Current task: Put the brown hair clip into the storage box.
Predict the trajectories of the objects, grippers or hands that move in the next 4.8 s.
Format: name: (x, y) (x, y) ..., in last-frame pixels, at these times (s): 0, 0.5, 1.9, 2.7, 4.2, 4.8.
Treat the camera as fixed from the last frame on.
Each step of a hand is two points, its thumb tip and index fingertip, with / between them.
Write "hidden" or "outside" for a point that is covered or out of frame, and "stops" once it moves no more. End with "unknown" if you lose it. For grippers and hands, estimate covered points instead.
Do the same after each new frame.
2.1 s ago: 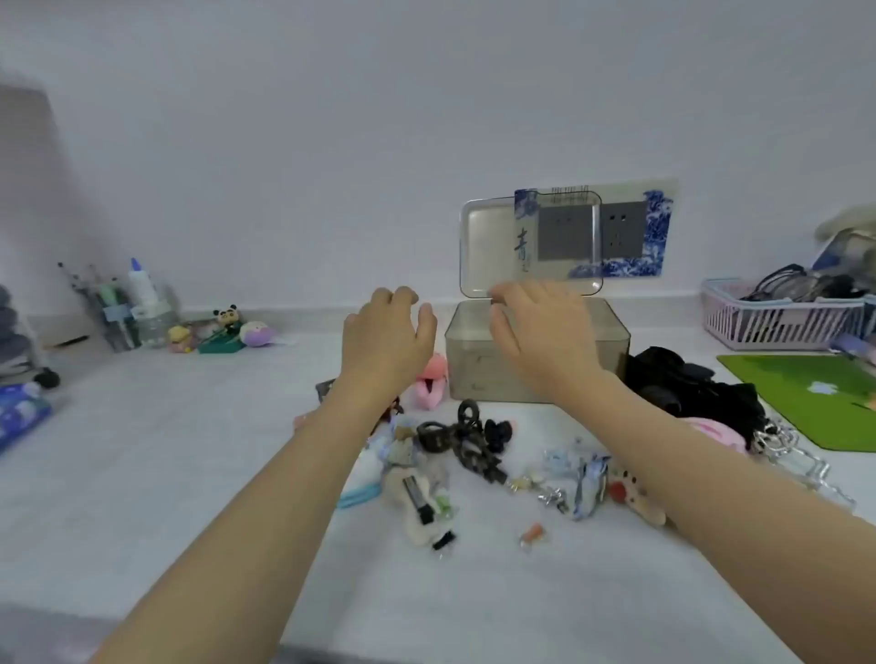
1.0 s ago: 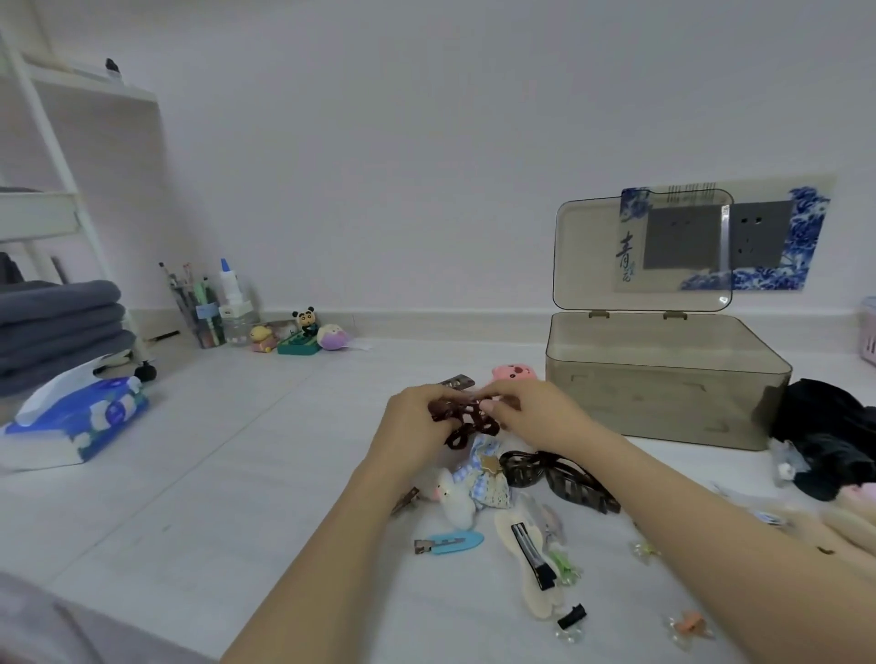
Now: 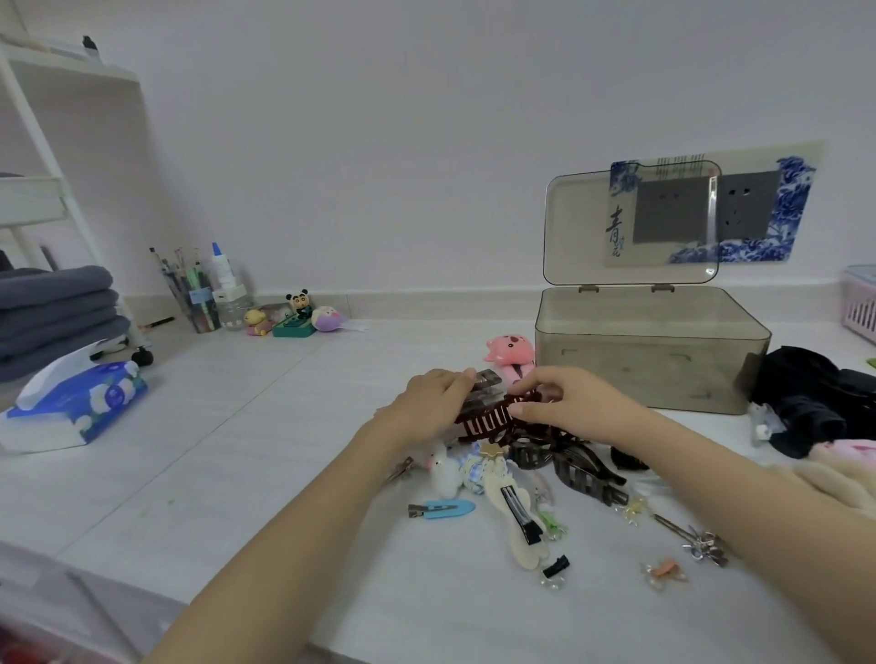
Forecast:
reddish-brown claw hair clip: (498, 419) (520, 426) (542, 456) (542, 456) (536, 450) (609, 367)
gray-brown patterned claw clip: (479, 394) (480, 425) (480, 425) (480, 425) (487, 434) (504, 367)
pink plush beaver hair clip: (511, 356) (523, 370) (523, 401) stops
large black fabric bow clip: (816, 397) (816, 397) (791, 399) (810, 460) (811, 451) (811, 451)
left hand: (466, 367)/(470, 383) (520, 345)/(535, 350) (778, 376)/(767, 396) (769, 436)/(787, 440) (486, 428)/(507, 410) (480, 312)/(514, 339)
right hand: (506, 406)/(504, 393) (539, 382)/(532, 380) (790, 369)/(776, 363) outside/(841, 437) (543, 454)/(544, 441) (606, 324)/(600, 353)

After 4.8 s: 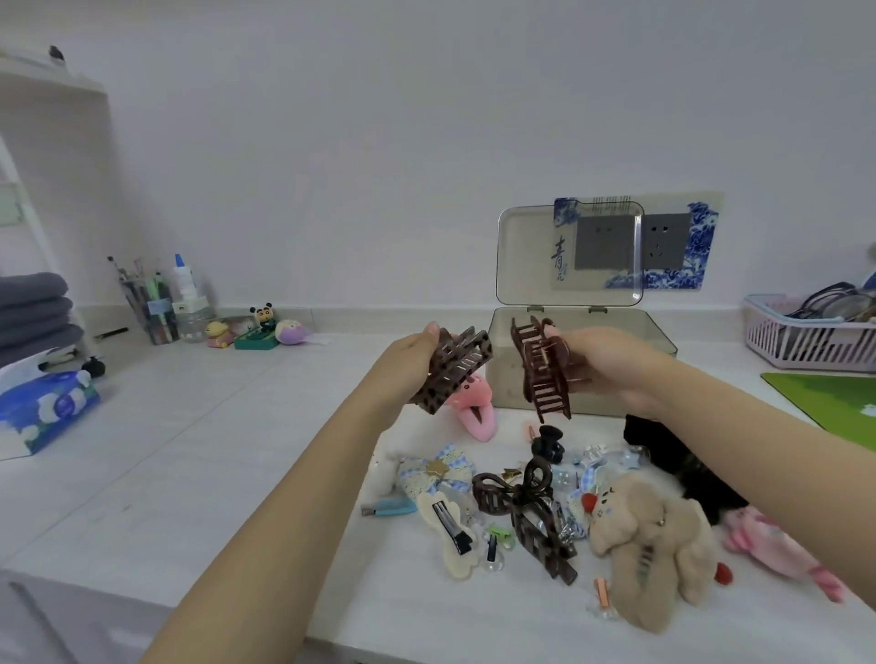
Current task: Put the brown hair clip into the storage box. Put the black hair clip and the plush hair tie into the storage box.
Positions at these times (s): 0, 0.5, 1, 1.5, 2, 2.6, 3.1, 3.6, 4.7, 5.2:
reddish-brown claw hair clip: (542, 368) (566, 301) (587, 324) (607, 350) (603, 362) (587, 359) (555, 352) (549, 360) (536, 357) (539, 347)
gray-brown patterned claw clip: (453, 368) (514, 303) (530, 326) (543, 353) (534, 348) (523, 350) (515, 345) (517, 346) (515, 346) (518, 338)
left hand: (433, 319)/(463, 344) (500, 273)/(513, 288) (526, 309)/(529, 315) (539, 334)/(546, 330) (541, 347)/(543, 335) (528, 337)/(539, 335) (529, 346)/(534, 339) (539, 345)/(537, 333) (528, 340)/(525, 334) (535, 321)/(535, 319)
right hand: (540, 332)/(535, 356) (582, 275)/(567, 285) (568, 297)/(578, 309) (582, 317)/(588, 310) (577, 327)/(578, 323) (566, 336)/(569, 346) (541, 335)/(549, 332) (548, 335)/(546, 338) (542, 338)/(540, 332) (547, 300)/(545, 293)

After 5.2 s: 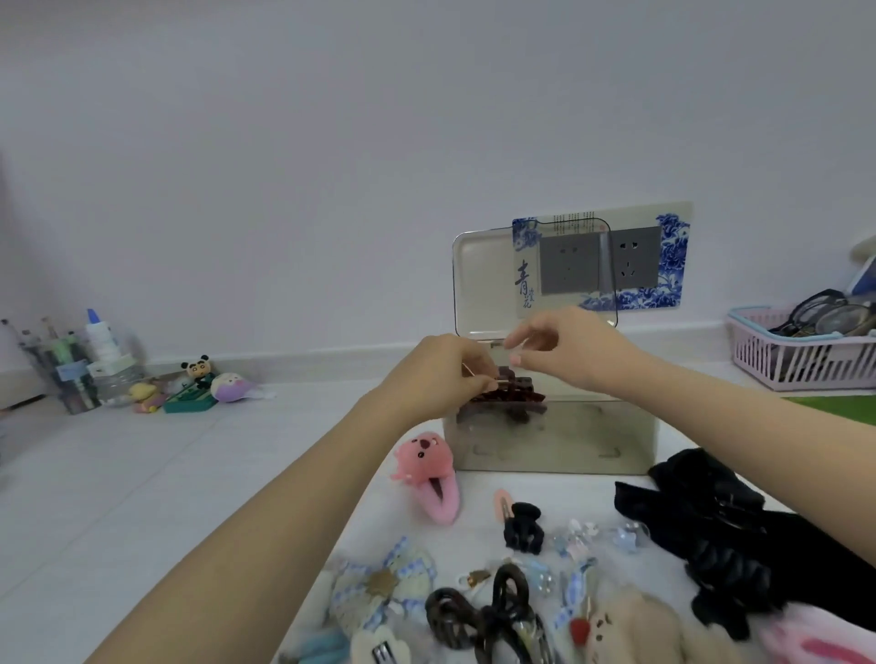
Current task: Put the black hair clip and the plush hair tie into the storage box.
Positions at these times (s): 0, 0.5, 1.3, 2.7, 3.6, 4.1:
black ribbon-shaped claw clip: (493, 619) (512, 638) (513, 516) (696, 420) (492, 394) (482, 400)
beige plush bear hair tie: (650, 634) (650, 634) (650, 634) (542, 381) (448, 349) (434, 358)
left hand: (494, 382)/(495, 379) (491, 633)/(498, 581) (413, 586)/(413, 535) (591, 364)/(552, 390) (451, 322)/(432, 344) (430, 334)/(436, 356)
right hand: (507, 356)/(503, 346) (490, 584)/(492, 575) (480, 456)/(495, 470) (687, 360)/(674, 368) (493, 392)/(491, 377) (479, 409)/(471, 384)

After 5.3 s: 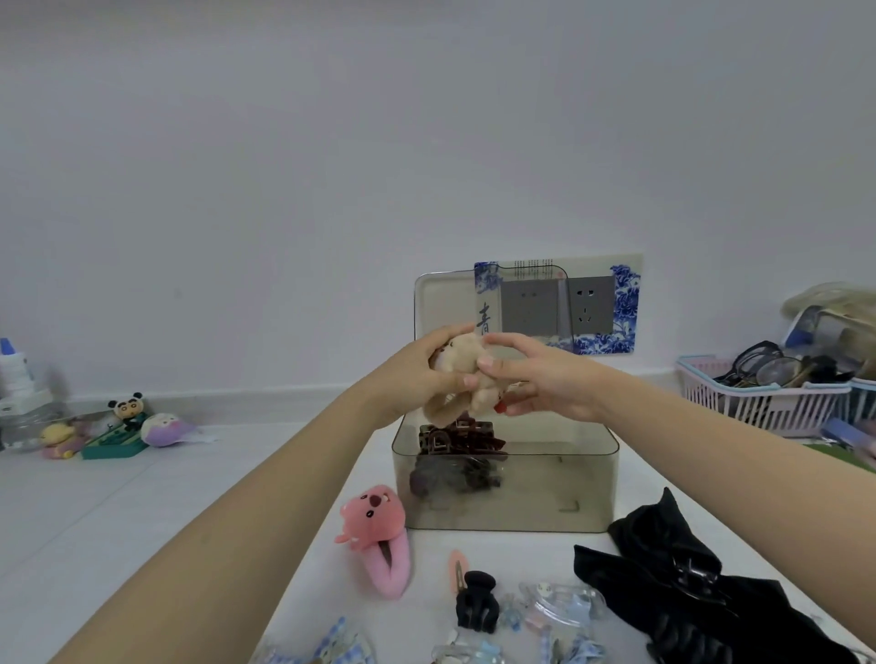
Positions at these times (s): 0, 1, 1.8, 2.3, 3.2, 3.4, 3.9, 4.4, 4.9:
beige plush bear hair tie: (463, 375) (459, 466) (465, 478) (443, 475) (443, 483) (448, 486) (443, 484) (442, 474) (446, 470)
left hand: (480, 379)/(480, 325) (473, 407)/(476, 422) (444, 430)/(466, 429) (432, 428)/(460, 441) (453, 452)/(448, 441) (443, 450)/(452, 446) (456, 465)/(470, 455) (450, 434)/(451, 435) (439, 439)/(449, 443)
right hand: (473, 365)/(478, 338) (485, 452)/(474, 450) (479, 455)/(477, 449) (462, 461)/(447, 446) (489, 477)/(471, 473) (494, 481)/(472, 474) (479, 483)/(476, 478) (470, 469)/(480, 468) (481, 466)/(477, 476)

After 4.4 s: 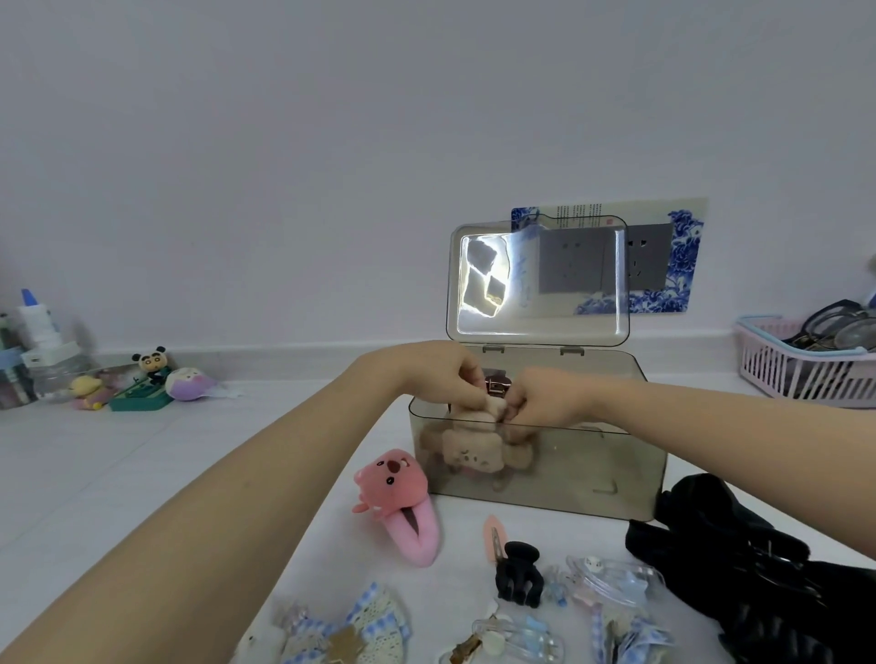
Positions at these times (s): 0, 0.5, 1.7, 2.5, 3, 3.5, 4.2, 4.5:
reddish-brown claw hair clip: (504, 397) (504, 397) (504, 397) (504, 397) (504, 397) (511, 408) (509, 420) (509, 420)
beige plush bear hair tie: (475, 438) (479, 434) (473, 455) (469, 461) (469, 457) (474, 478) stops
left hand: (485, 397)/(485, 397) (472, 401)/(482, 405) (462, 388)/(483, 403) (471, 410)/(486, 411) (448, 398)/(475, 408) (476, 385)/(487, 397) (480, 362)/(480, 392) (486, 400)/(490, 401)
right hand: (506, 434)/(515, 433) (517, 431)/(512, 442) (476, 419)/(497, 439) (465, 429)/(501, 429) (488, 434)/(502, 440) (531, 395)/(518, 410) (531, 356)/(532, 372) (561, 398)/(583, 449)

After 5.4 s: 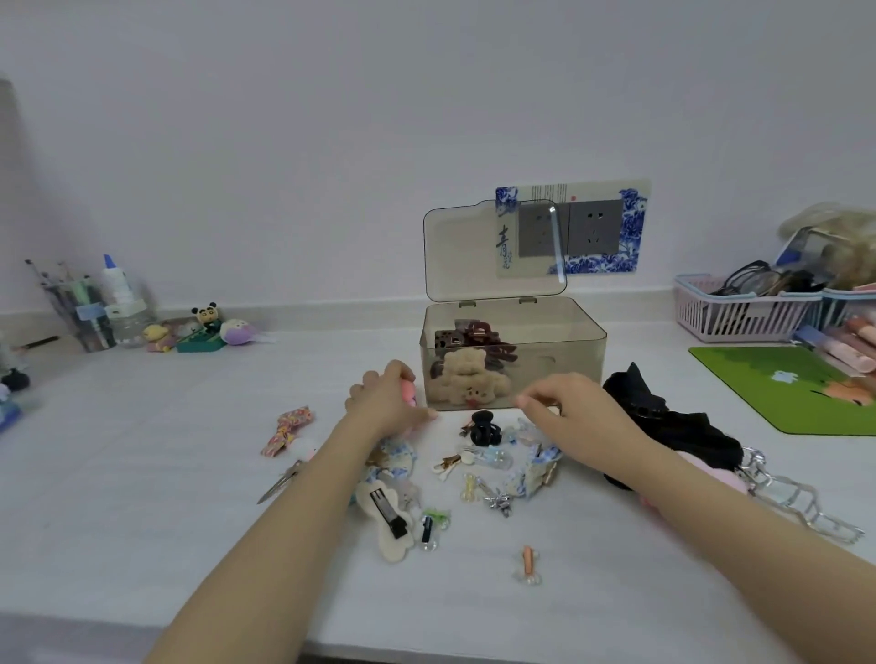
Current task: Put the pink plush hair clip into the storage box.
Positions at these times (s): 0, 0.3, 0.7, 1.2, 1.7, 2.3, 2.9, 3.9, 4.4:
pink plush beaver hair clip: (407, 393) (397, 394) (478, 419) (542, 436) (537, 416) (506, 293) (551, 336) (564, 361) (564, 361)
round pink plush with striped tail: (705, 478) (705, 478) (679, 504) (698, 490) (641, 408) (577, 287) (576, 299) (538, 336) (528, 369)
left hand: (438, 410)/(411, 379) (416, 399)/(403, 358) (522, 429)/(509, 375) (564, 392)/(576, 377) (569, 400)/(548, 364) (517, 278)/(498, 262) (551, 321)/(543, 314) (523, 325)/(532, 311) (519, 352)/(520, 347)
right hand: (518, 393)/(510, 408) (524, 385)/(509, 390) (640, 457)/(625, 443) (677, 504)/(663, 449) (637, 390)/(623, 394) (561, 275)/(570, 279) (561, 285)/(571, 286) (526, 325)/(535, 320) (531, 352)/(523, 350)

